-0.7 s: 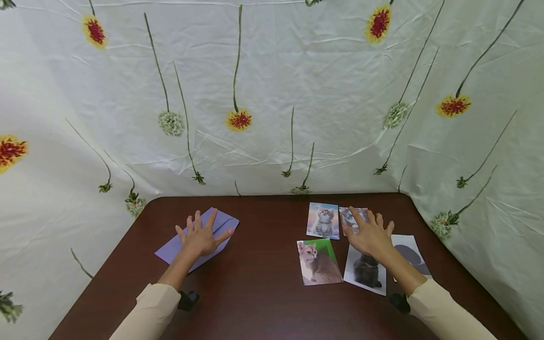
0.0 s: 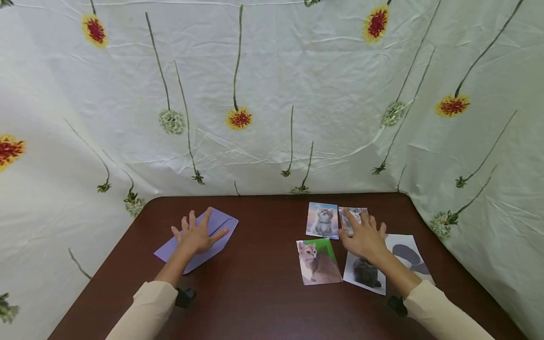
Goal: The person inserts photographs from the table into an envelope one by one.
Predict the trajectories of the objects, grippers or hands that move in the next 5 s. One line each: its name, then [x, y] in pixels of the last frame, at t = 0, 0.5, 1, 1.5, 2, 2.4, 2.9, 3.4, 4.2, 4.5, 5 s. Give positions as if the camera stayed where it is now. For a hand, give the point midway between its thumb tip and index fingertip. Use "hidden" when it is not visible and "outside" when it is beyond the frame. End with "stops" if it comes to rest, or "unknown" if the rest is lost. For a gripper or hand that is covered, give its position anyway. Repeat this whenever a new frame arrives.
purple envelope: [197, 240] [197, 240] [197, 240] [197, 240] [197, 240] [199, 240] [200, 241] [205, 242] [215, 242] [220, 242] [227, 242]
left hand: [209, 218] [202, 218] [194, 221] [197, 219] [202, 221] [201, 224] [199, 225] [201, 226] [213, 227] [219, 226] [225, 225]
right hand: [331, 219] [321, 221] [306, 221] [286, 222] [277, 226] [273, 227] [268, 228] [261, 230] [267, 230] [274, 227] [292, 220]

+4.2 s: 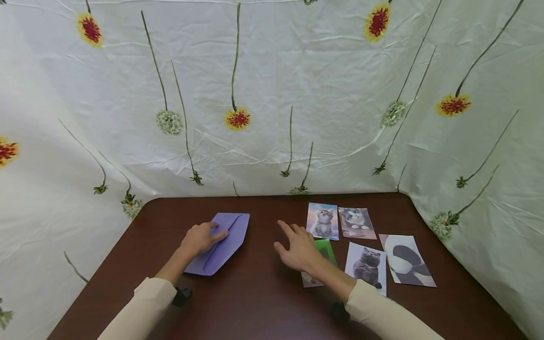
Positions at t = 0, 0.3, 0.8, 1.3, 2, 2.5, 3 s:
purple envelope: [214, 244] [218, 244] [226, 243] [237, 242] [243, 242] stops
left hand: [212, 228] [217, 227] [224, 227] [233, 226] [239, 227] stops
right hand: [267, 231] [274, 228] [291, 221] [310, 214] [344, 206] [369, 208] [392, 216]

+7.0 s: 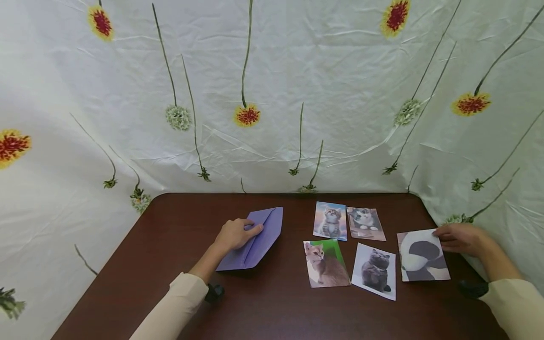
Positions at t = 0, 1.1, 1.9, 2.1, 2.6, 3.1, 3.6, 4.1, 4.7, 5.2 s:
black-and-white panda photo: hidden [403, 237] [371, 230] [365, 228] [350, 227] [332, 224] [314, 224] [295, 223] [283, 232] [277, 232]

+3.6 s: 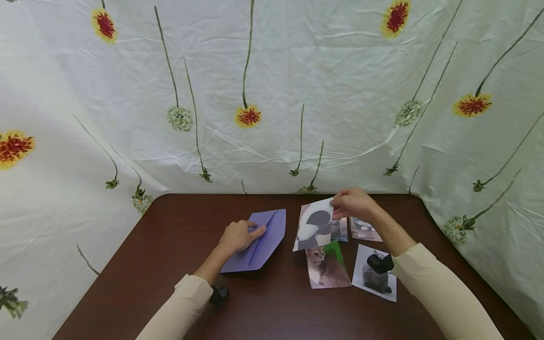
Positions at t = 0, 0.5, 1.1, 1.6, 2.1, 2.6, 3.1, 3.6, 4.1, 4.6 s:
black-and-white panda photo: [314, 225] [295, 224] [284, 233] [277, 233] [271, 233] [267, 236] stops
right hand: [318, 204] [300, 204] [289, 212] [282, 213] [276, 213] [269, 217] [267, 221] [266, 221] [264, 223] [263, 225]

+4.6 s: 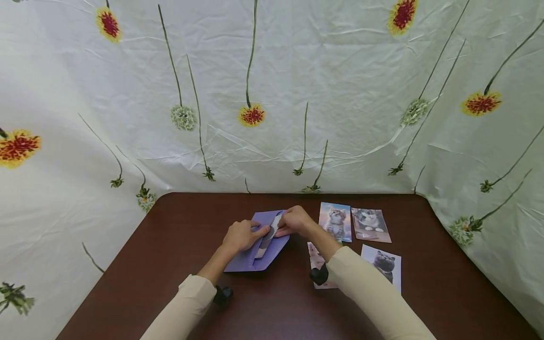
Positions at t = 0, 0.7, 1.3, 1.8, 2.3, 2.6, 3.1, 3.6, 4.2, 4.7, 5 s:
right hand: [266, 224] [261, 226] [261, 225] [259, 225] [271, 216] [288, 211] [323, 214] [356, 222] [381, 237] [387, 245] [389, 249]

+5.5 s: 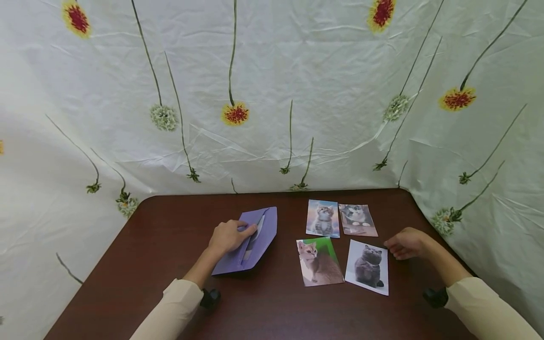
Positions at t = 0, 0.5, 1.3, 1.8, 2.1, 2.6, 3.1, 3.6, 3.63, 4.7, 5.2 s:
dark gray cat photo with white background: [367, 266] [367, 266] [370, 269] [373, 265] [375, 261] [378, 254] [375, 242] [361, 228] [360, 227] [319, 228] [304, 231]
right hand: [375, 247] [375, 249] [375, 251] [377, 245] [375, 243] [376, 238] [373, 227] [362, 217] [361, 217] [322, 213] [308, 212]

